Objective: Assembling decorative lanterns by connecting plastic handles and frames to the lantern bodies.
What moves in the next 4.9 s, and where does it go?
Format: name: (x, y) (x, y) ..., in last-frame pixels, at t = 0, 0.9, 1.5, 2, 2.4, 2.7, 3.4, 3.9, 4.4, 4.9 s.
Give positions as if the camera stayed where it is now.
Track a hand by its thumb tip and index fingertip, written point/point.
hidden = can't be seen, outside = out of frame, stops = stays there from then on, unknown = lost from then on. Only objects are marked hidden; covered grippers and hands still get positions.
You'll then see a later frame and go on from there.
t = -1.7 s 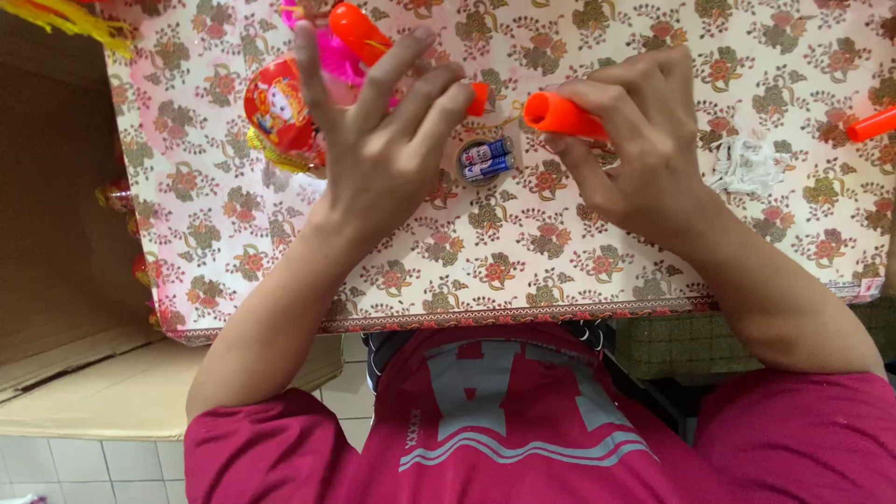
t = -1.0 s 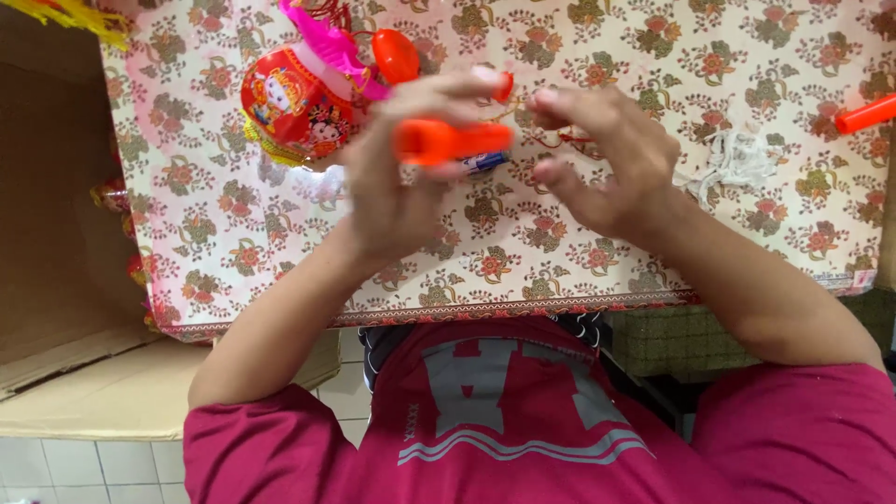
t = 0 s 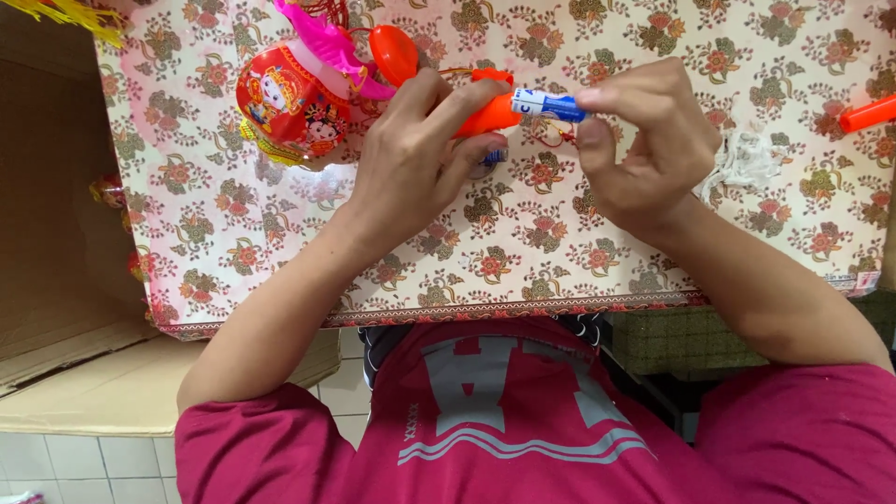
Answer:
orange handle tube: (480, 116) (482, 130) (485, 127) (499, 144) (561, 76) (591, 58) (560, 108) (555, 103) (555, 112) (559, 117)
orange handle cap: (493, 77) (493, 77) (493, 77) (493, 77) (493, 77) (502, 93) (491, 96) (494, 101) (498, 117) (503, 123)
blue and white battery: (491, 157) (488, 164) (544, 140) (497, 131) (565, 29) (599, 6) (514, 87) hidden hidden hidden
left hand: (499, 132)/(498, 86) (479, 132)/(499, 107) (499, 138)/(500, 101) (518, 174)/(506, 125) (483, 99)/(498, 51) (491, 78)/(494, 77) (502, 93)/(502, 73) (507, 93)/(502, 71) (516, 112)/(502, 92) (507, 104)/(508, 96)
right hand: (589, 120)/(586, 100) (489, 169)/(504, 152) (558, 158)/(566, 132) (493, 181)/(539, 90) (552, 102)/(580, 59) (581, 87)/(620, 36) (563, 127)/(559, 85) (565, 114)/(554, 85) (595, 120)/(551, 97) (551, 113)/(547, 103)

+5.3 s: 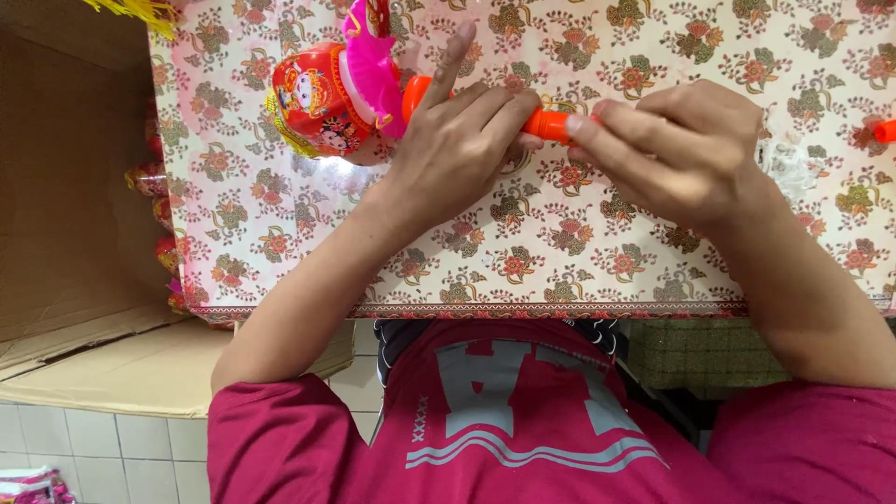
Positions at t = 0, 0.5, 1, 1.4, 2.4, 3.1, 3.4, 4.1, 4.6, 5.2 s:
orange handle tube: (563, 127) (570, 128) (571, 133) (600, 134) (589, 133) (574, 128) (580, 148) (579, 150) (583, 150) (604, 98)
orange handle cap: (533, 123) (529, 121) (527, 130) (527, 129) (530, 126) (523, 123) (538, 143) (537, 144) (537, 147) (548, 75)
left hand: (542, 123)/(535, 101) (544, 135)/(530, 102) (551, 129)/(532, 110) (533, 106)/(531, 108) (548, 130)/(535, 105) (547, 133)/(527, 102) (540, 128)/(534, 133) (551, 153)/(542, 122) (529, 129)/(539, 128) (391, 132)/outside
right hand: (566, 143)/(568, 130) (559, 124)/(567, 106) (552, 154)/(563, 106) (558, 147)/(588, 116) (560, 161)/(569, 108) (544, 148)/(569, 106) (564, 151)/(559, 165) (568, 153)/(560, 163) (556, 169)/(567, 166) (585, 93)/(591, 143)

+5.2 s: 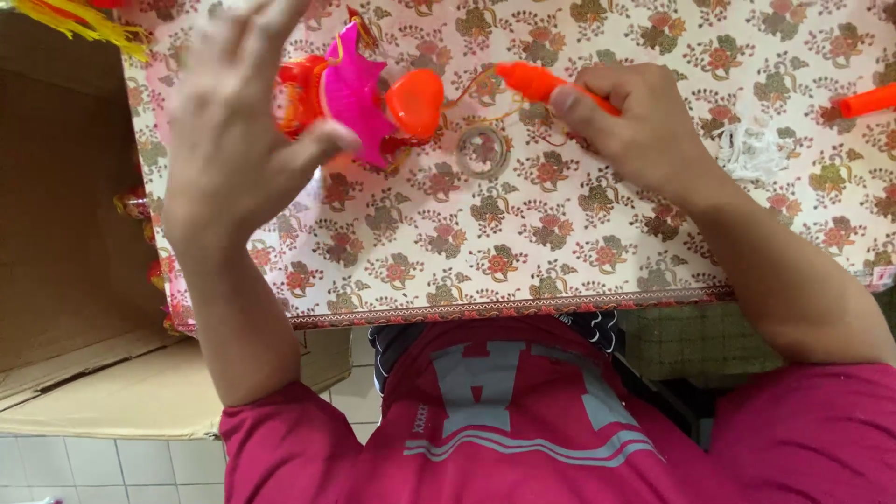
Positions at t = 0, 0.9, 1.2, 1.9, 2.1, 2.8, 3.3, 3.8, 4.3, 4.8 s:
red lantern with pink top: (330, 98) (426, 69) (408, 71) (372, 56) (373, 60) (355, 61) stops
orange handle tube: (571, 95) (625, 59) (609, 44) (627, 37) (605, 55) (548, 152) (536, 146) (545, 139) (548, 141) (550, 149)
orange handle cap: (515, 76) (612, 8) (574, 8) (587, 17) (560, 43) (509, 150) (498, 145) (497, 141) (502, 141) (505, 147)
left hand: (358, 141)/outside (378, 85)/outside (377, 77)/outside (392, 81)/outside (388, 93)/(376, 11) (526, 147)/(512, 124) (518, 166)/(500, 127) (511, 162)/(503, 117) (509, 149)/(506, 120) (516, 144)/(509, 121)
right hand: (551, 91)/(564, 139) (640, 25)/(607, 91) (596, 46)/(594, 32) (618, 39)/(624, 42) (609, 55)/(605, 59) (524, 161)/(519, 134) (505, 153)/(516, 129) (533, 144)/(531, 128) (544, 140)/(533, 137) (523, 166)/(525, 121)

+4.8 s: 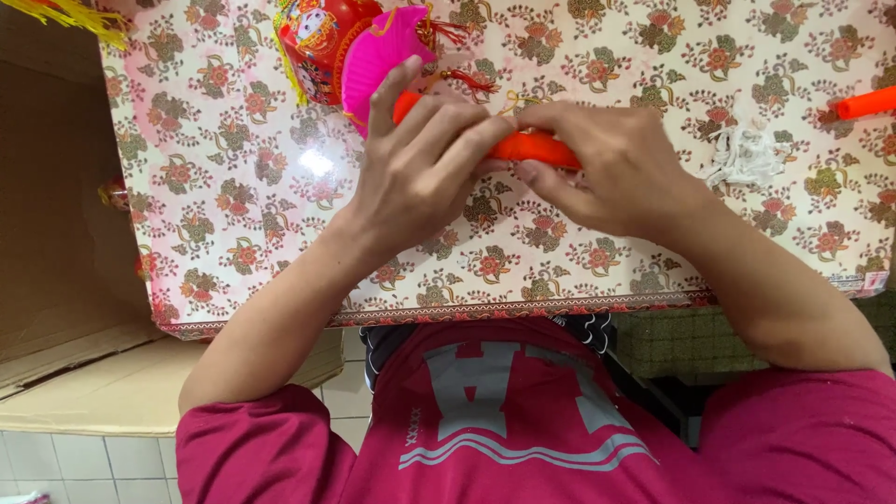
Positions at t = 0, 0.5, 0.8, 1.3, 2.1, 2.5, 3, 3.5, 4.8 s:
orange handle tube: (546, 150) (530, 154) (541, 151) (555, 133) (541, 123) (532, 113) (534, 126) (538, 115) (553, 122)
orange handle cap: (500, 147) (495, 149) (502, 146) (472, 115) (446, 112) (439, 116) (440, 118) (439, 126) (477, 137)
blue and white battery: hidden hidden hidden (520, 129) (467, 153) hidden hidden hidden hidden
left hand: (512, 145)/(504, 120) (516, 165)/(490, 124) (522, 162)/(494, 124) (484, 122)/(471, 91) (453, 122)/(451, 86) (461, 133)/(447, 93) (446, 136)/(443, 92) (444, 141)/(444, 97) (498, 153)/(480, 110)
right hand: (519, 167)/(521, 120) (498, 167)/(512, 136) (502, 165)/(529, 137) (532, 142)/(527, 115) (468, 118)/(484, 132) (518, 114)/(514, 105) (465, 127)/(480, 136) (468, 131)/(479, 155) (492, 140)/(515, 125)

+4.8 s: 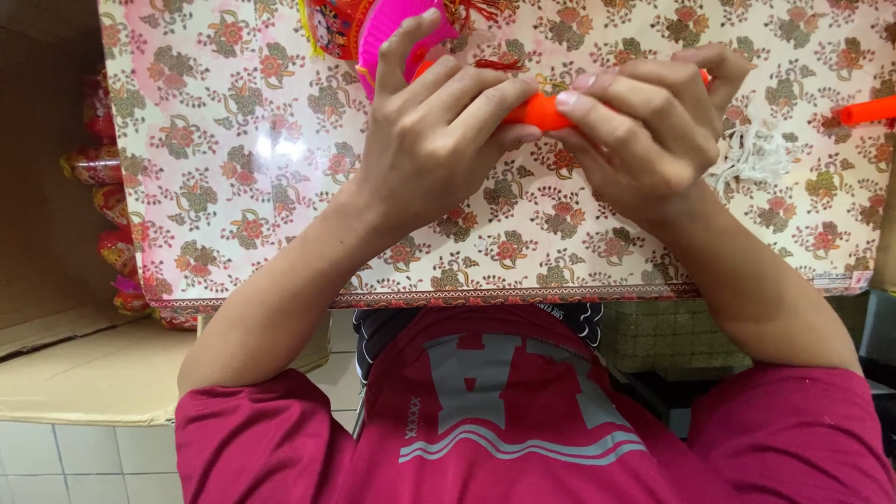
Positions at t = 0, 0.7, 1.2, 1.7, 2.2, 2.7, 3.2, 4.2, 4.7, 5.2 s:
red lantern with pink top: (367, 28) (367, 28) (367, 28) (367, 28) (367, 28) (367, 28) (367, 28) (367, 28) (372, 13) (432, 43)
orange handle tube: (602, 101) (672, 118) (610, 125) (611, 112) (616, 113) (605, 112) (597, 121) (621, 56) (622, 39) (649, 42)
orange handle cap: (526, 111) (538, 124) (543, 122) (540, 111) (530, 104) (527, 103) (534, 115) (559, 20) (566, 4) (576, 4)
left hand: (551, 127)/(529, 83) (557, 140)/(541, 106) (556, 133)/(544, 102) (553, 126)/(542, 88) (545, 120)/(530, 79) (538, 105)/(528, 79) (538, 117)/(535, 91) (325, 58)/outside (421, 47)/(326, 7) outside/(399, 28)
right hand: (537, 117)/(562, 103) (561, 131)/(564, 118) (548, 143)/(566, 91) (591, 111)/(584, 71) (606, 110)/(592, 75) (609, 109)/(578, 101) (601, 118)/(569, 115) (629, 64)/(593, 72) (596, 53)/(631, 18) (656, 84)/outside

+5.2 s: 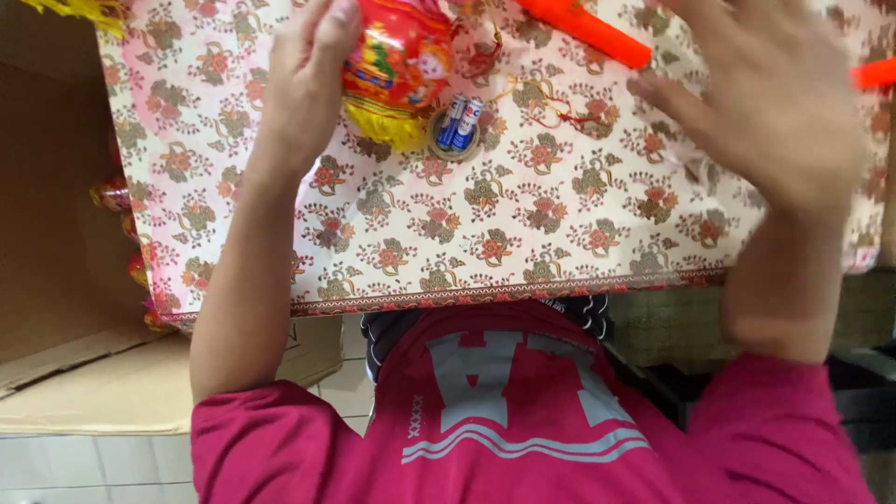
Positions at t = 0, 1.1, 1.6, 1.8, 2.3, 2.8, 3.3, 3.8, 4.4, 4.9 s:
red lantern with pink top: (392, 56) (458, 73) (476, 77) (476, 100) (476, 99) (472, 92) (485, 114) (469, 109) (472, 117) (480, 138)
white rag: hidden (453, 117) (481, 134) (494, 102) (481, 99) (473, 134) (465, 168) hidden hidden hidden
left hand: (345, 8)/(364, 44) (445, 97)/(453, 87) (418, 74)/(430, 44) (446, 99)/(483, 71) (432, 72)/(468, 60) (461, 111)/(462, 68) (396, 74)/(479, 72) (430, 101)/(466, 65) (400, 70)/(460, 97) (480, 119)/(499, 107)
right hand: (622, 75)/outside (473, 210)/(445, 112) (466, 240)/(436, 169) (501, 224)/(488, 85) (476, 220)/(468, 125) (451, 208)/(429, 157) (436, 248)/(394, 222) (473, 246)/(452, 152) (446, 252)/(422, 173) (474, 215)/(438, 197)

